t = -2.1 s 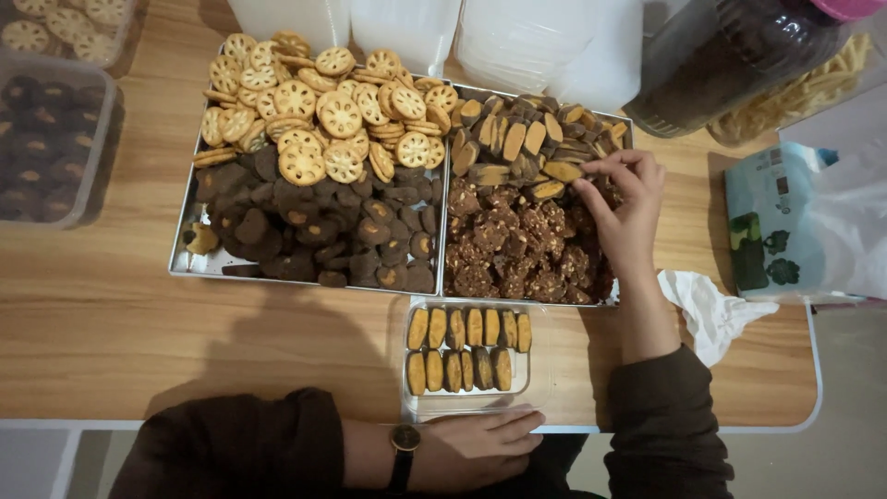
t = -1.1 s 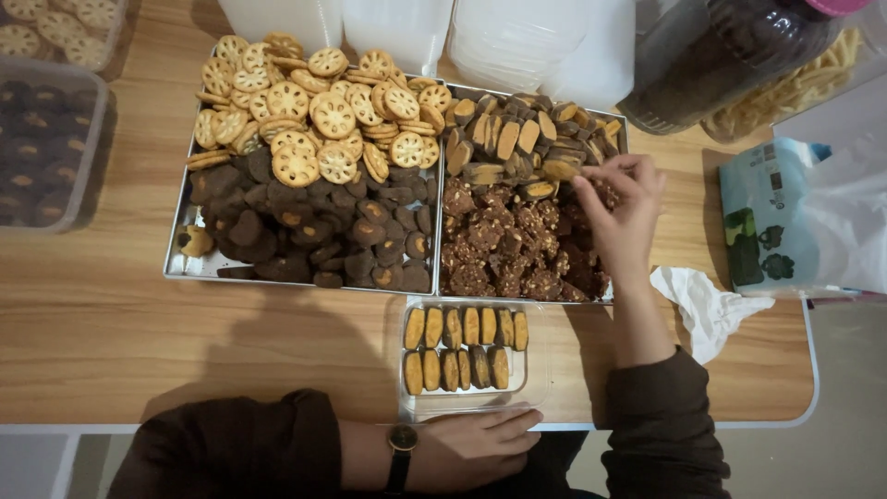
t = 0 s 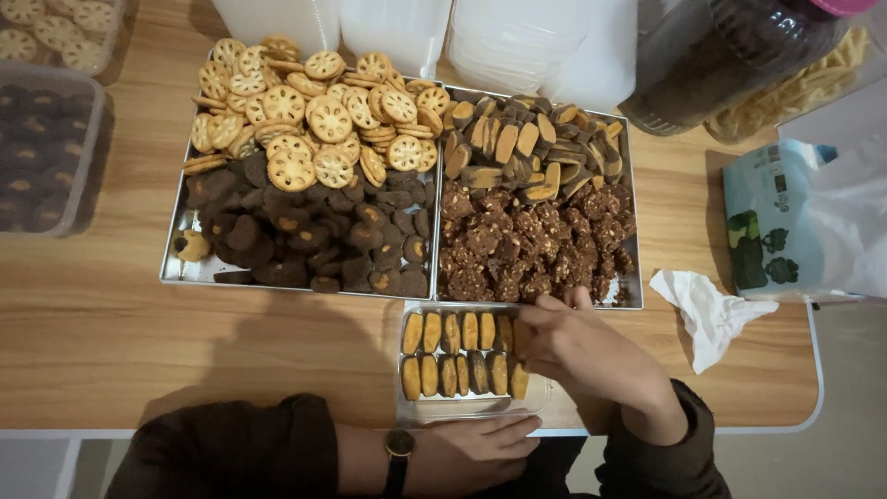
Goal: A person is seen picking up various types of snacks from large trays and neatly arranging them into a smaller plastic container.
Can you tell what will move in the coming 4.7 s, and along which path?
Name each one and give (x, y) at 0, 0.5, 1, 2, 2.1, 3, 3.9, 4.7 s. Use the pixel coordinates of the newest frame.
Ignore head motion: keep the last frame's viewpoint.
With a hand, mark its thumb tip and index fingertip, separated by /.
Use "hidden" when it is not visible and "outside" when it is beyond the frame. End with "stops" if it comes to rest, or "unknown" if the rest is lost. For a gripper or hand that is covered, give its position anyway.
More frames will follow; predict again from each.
oblong chocolate-edged yellow cookie: hidden hidden hidden hidden hidden hidden (571, 174) (432, 313)
right hand: (518, 373)/(547, 372) (515, 369)/(527, 365) (511, 370)/(516, 363) (505, 369)/(498, 350) (507, 366)/(499, 350) (579, 232)/(581, 213) (564, 176)/(581, 176) (448, 339)/(453, 319)

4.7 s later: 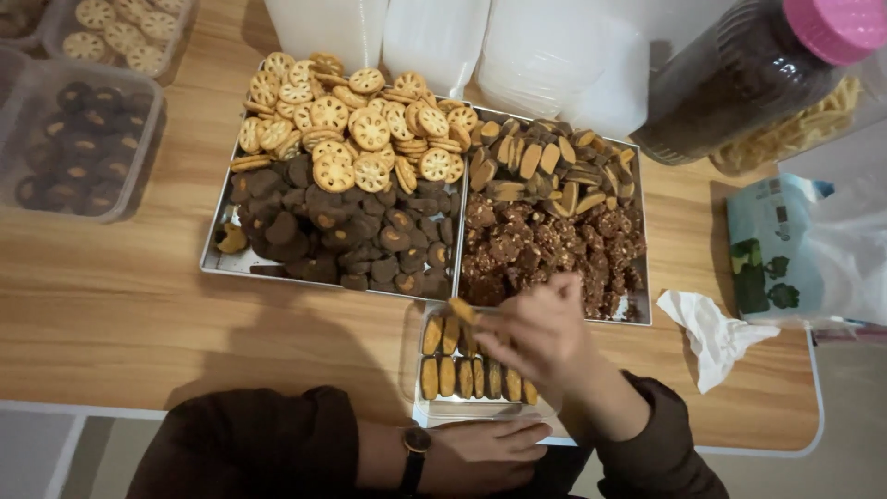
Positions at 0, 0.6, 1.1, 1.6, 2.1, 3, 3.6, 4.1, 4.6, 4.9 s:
oblong chocolate-edged yellow cookie: (463, 309) (437, 335) (434, 337) stops
right hand: (477, 334)/(482, 316) (439, 353)/(450, 353) (435, 364)/(447, 326) (428, 363)/(450, 316) (430, 362)/(444, 317) (430, 363)/(445, 350) (431, 356)/(444, 341) (432, 355)/(434, 334) (432, 358)/(431, 333) (429, 358)/(428, 330)

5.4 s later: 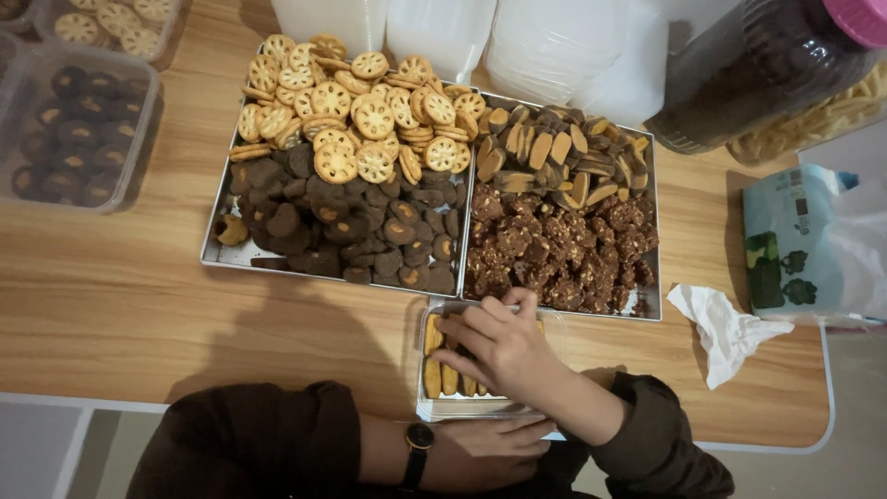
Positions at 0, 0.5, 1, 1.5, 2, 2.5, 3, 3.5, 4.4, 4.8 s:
oblong chocolate-edged yellow cookie: (565, 200) (565, 200) (565, 200) (565, 200) (560, 193) (563, 194) (583, 200) (590, 224) (590, 231) (589, 235)
right hand: (430, 353)/(438, 321) (432, 349)/(435, 329) (433, 351)/(436, 332) (454, 347)/(458, 315) (554, 206)/(565, 190) (556, 205)/(571, 192) (592, 202)/(599, 196) (600, 231)/(603, 223) (595, 246)/(598, 228) (594, 251)/(598, 236)

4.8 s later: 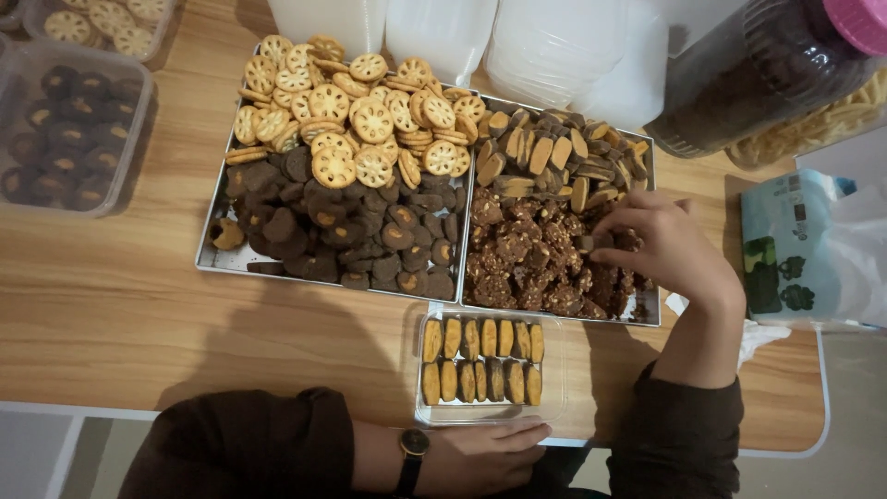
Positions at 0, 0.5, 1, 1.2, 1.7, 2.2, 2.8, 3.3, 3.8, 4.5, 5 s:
oblong chocolate-edged yellow cookie: (589, 243) (592, 246) (485, 343) (454, 355) (456, 338) stops
right hand: (594, 259)/(598, 243) (587, 260)/(593, 252) (491, 366)/(491, 329) (459, 367)/(458, 347) (463, 351)/(467, 328) (450, 368)/(472, 325) (455, 363)/(463, 322) (454, 358)/(456, 325) (454, 358)/(458, 327) (596, 191)/(606, 182) (581, 194)/(592, 189)

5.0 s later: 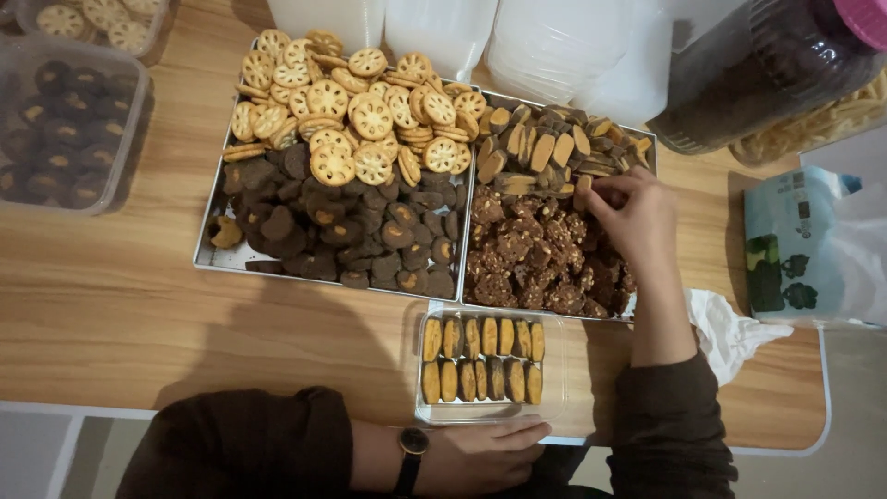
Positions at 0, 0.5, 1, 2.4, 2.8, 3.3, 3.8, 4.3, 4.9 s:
oblong chocolate-edged yellow cookie: (582, 193) (552, 265) (471, 339) (472, 342) (489, 361) (486, 360) (477, 342) (473, 339) (470, 337)
right hand: (583, 192)/(595, 188) (545, 273)/(547, 259) (467, 362)/(497, 361) (493, 366)/(484, 371) (487, 392)/(498, 348) (503, 360)/(475, 349) (480, 367)/(485, 332) (473, 369)/(485, 333) (474, 367)/(491, 338)

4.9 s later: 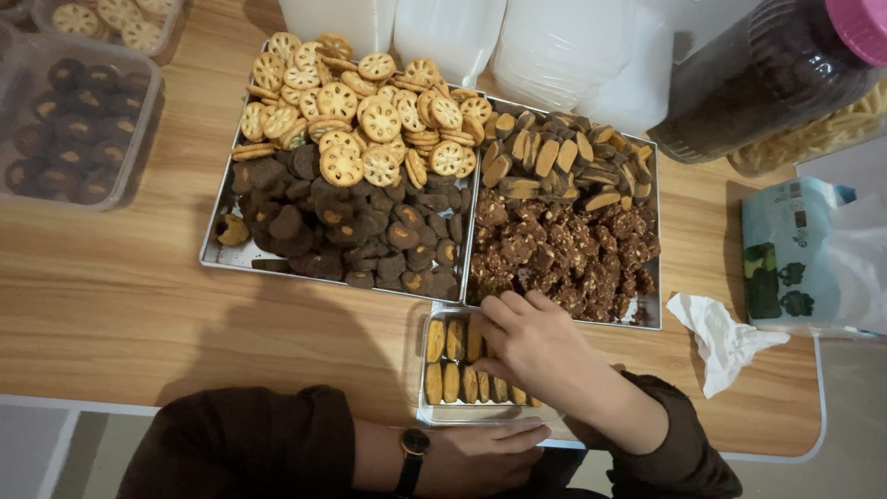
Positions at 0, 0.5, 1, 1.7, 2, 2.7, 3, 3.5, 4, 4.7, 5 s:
oblong chocolate-edged yellow cookie: hidden hidden hidden (623, 186) (617, 183) (598, 189) (527, 311) (491, 339) stops
right hand: (478, 367)/(495, 338) (479, 367)/(495, 342) (475, 373)/(451, 339) (625, 190)/(632, 175) (612, 190)/(627, 171) (610, 195)/(621, 187) (532, 336)/(543, 319) (500, 343)/(497, 350) (499, 370)/(506, 346) stops

